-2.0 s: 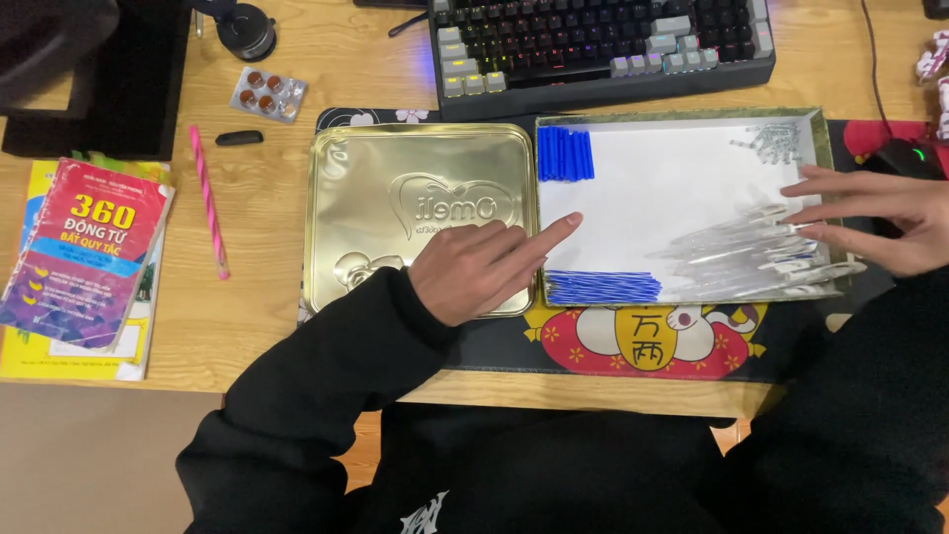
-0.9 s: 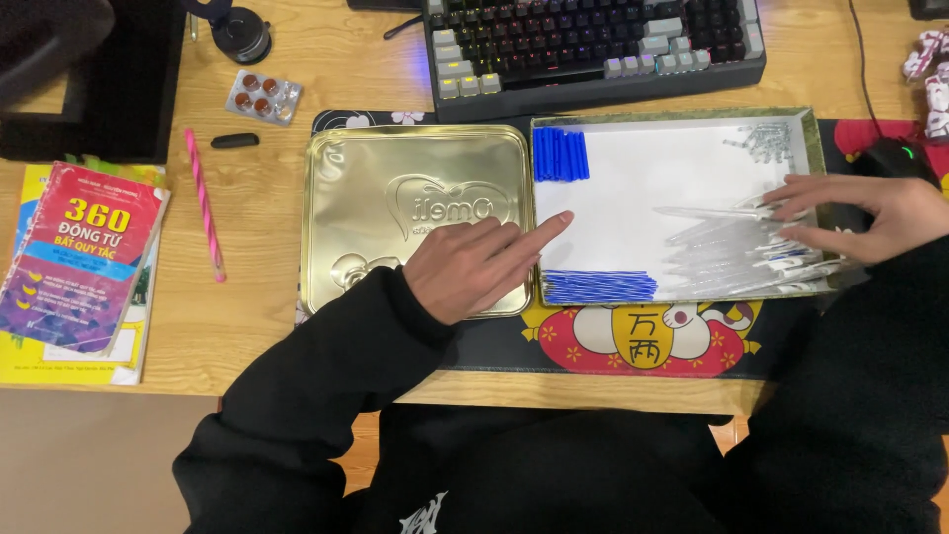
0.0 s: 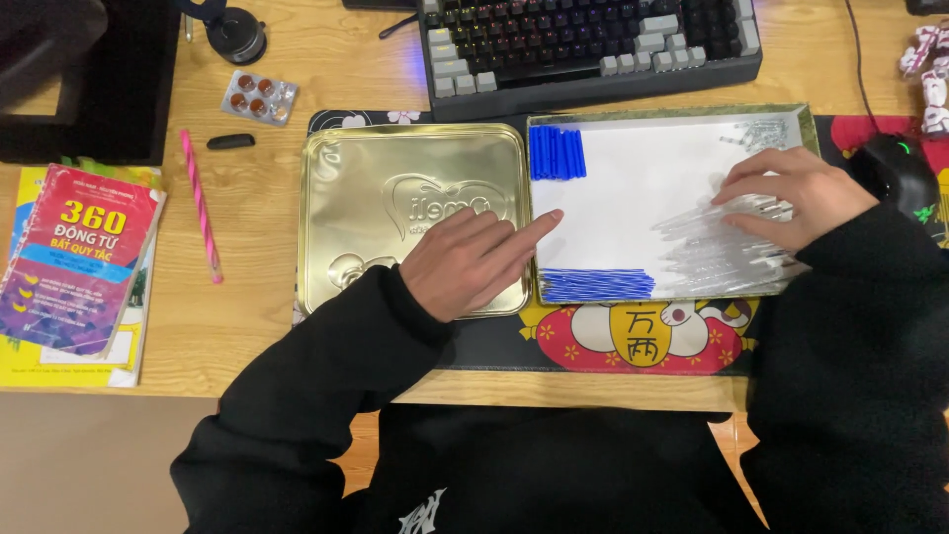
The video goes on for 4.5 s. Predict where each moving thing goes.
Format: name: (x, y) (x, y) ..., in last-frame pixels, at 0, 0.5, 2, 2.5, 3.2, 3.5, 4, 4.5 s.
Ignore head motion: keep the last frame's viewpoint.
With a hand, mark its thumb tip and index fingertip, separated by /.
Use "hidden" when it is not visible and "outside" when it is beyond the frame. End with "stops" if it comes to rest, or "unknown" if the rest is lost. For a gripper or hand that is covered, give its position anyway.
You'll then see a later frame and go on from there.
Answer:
left hand: (522, 245)/(552, 213) (520, 244)/(548, 219) (306, 146)/(298, 130) (417, 188)/(428, 225) (426, 220)/(428, 260) (444, 239)/(427, 284) (439, 238)/(420, 272) (442, 236)/(421, 272)
right hand: (734, 220)/(717, 199) (741, 229)/(723, 216) (746, 196)/(751, 183) (661, 216)/(652, 255) (685, 232)/(676, 289) (644, 225)/(628, 230) (709, 246)/(672, 253) (691, 208)/(666, 225)

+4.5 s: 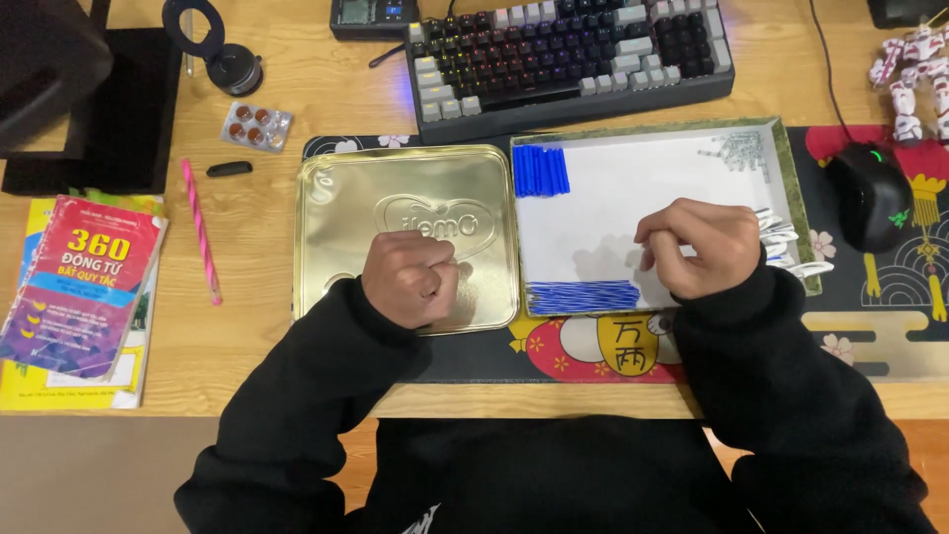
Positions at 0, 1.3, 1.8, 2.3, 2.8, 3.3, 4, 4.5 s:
clear pen barrel with white clip: hidden (719, 213) (635, 241) (585, 246) (578, 238) stops
left hand: (430, 254)/(410, 289) (381, 242)/(408, 254) (505, 246)/(514, 213) (535, 263)/(536, 248) (525, 253)/(526, 239) stops
right hand: (666, 220)/(645, 236) (711, 216)/(707, 205) (623, 258)/(624, 242) (648, 192)/(632, 197) (711, 159)/(719, 144) (700, 149)/(716, 153) (652, 231)/(644, 213) (650, 240)/(641, 222)

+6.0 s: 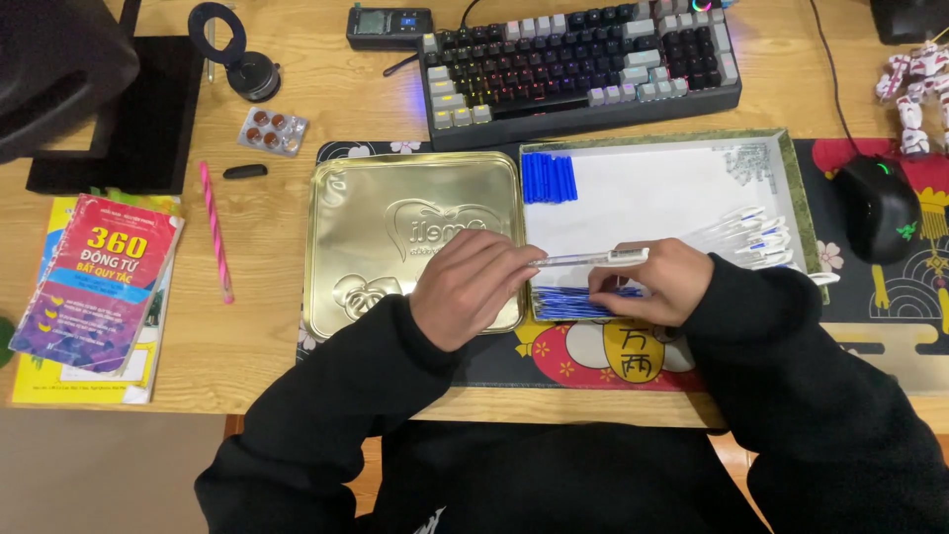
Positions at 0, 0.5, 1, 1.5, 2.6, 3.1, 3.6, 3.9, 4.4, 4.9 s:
clear pen barrel with white clip: (584, 260) (575, 244) (576, 238) (566, 231) (575, 241) (577, 243) (574, 236) (578, 242) (579, 246) (579, 252)
thin blue ink refill: (623, 292) (660, 253) (746, 218) (605, 210) (566, 243) (567, 246) (563, 238) (565, 245) hidden hidden
blue pen plunger: hidden hidden hidden hidden (606, 196) (637, 199) (687, 204) (680, 217) (666, 228) (627, 243)
right hand: (597, 296)/(594, 288) (655, 266)/(650, 257) (743, 210)/(729, 205) (619, 248)/(604, 204) (626, 214)/(608, 204) (625, 237)/(621, 221) (684, 207)/(685, 191) (682, 221)/(680, 205) (670, 233)/(667, 221) (651, 254)/(630, 228)

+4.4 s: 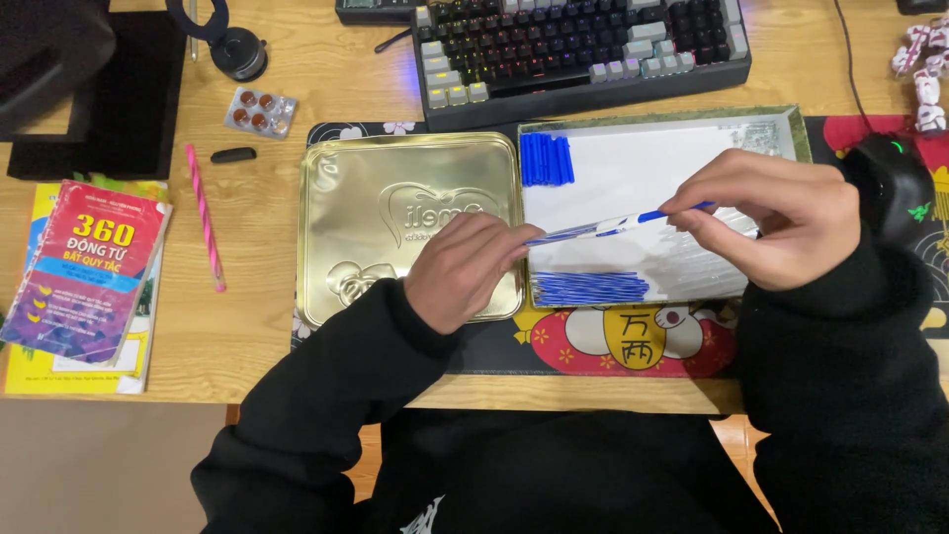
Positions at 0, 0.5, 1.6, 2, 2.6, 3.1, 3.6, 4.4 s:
clear pen barrel with white clip: (578, 231) (578, 238) (566, 269) (571, 268) (484, 197) (502, 174) stops
blue pen plunger: (670, 212) (629, 228) hidden hidden hidden hidden hidden hidden
left hand: (522, 252)/(533, 233) (520, 259)/(535, 239) (524, 266)/(550, 250) (543, 284)/(558, 257) (487, 232)/(475, 196) (510, 217)/(493, 174) (514, 211)/(499, 175) (512, 207)/(501, 170)
right hand: (674, 217)/(671, 204) (653, 239)/(632, 212) (621, 290)/(597, 274) (583, 272)/(570, 263) (641, 196)/(615, 170) (637, 204)/(606, 210) (643, 211)/(617, 212) (691, 226)/(681, 219)

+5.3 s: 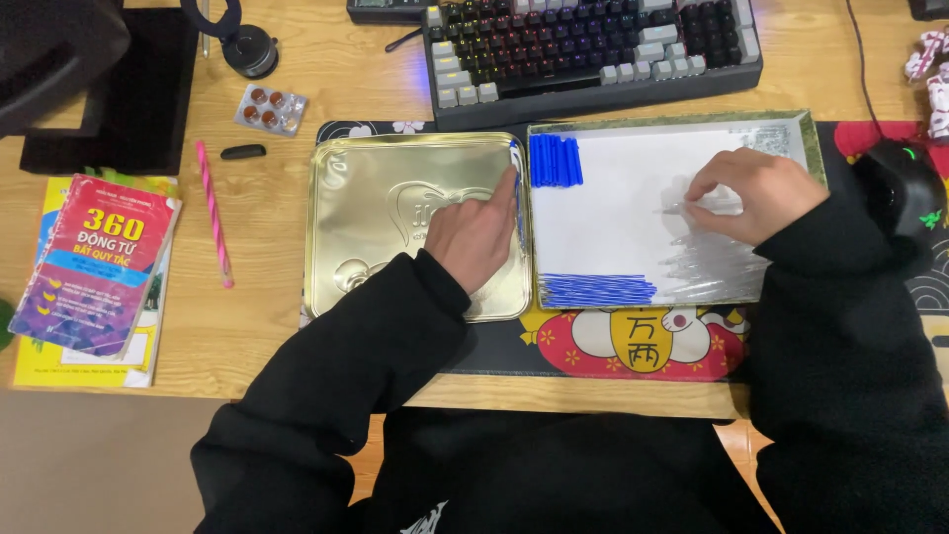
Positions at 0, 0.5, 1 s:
right hand: (690, 209)/(698, 199) (693, 188)/(697, 175) (686, 197)/(692, 178)

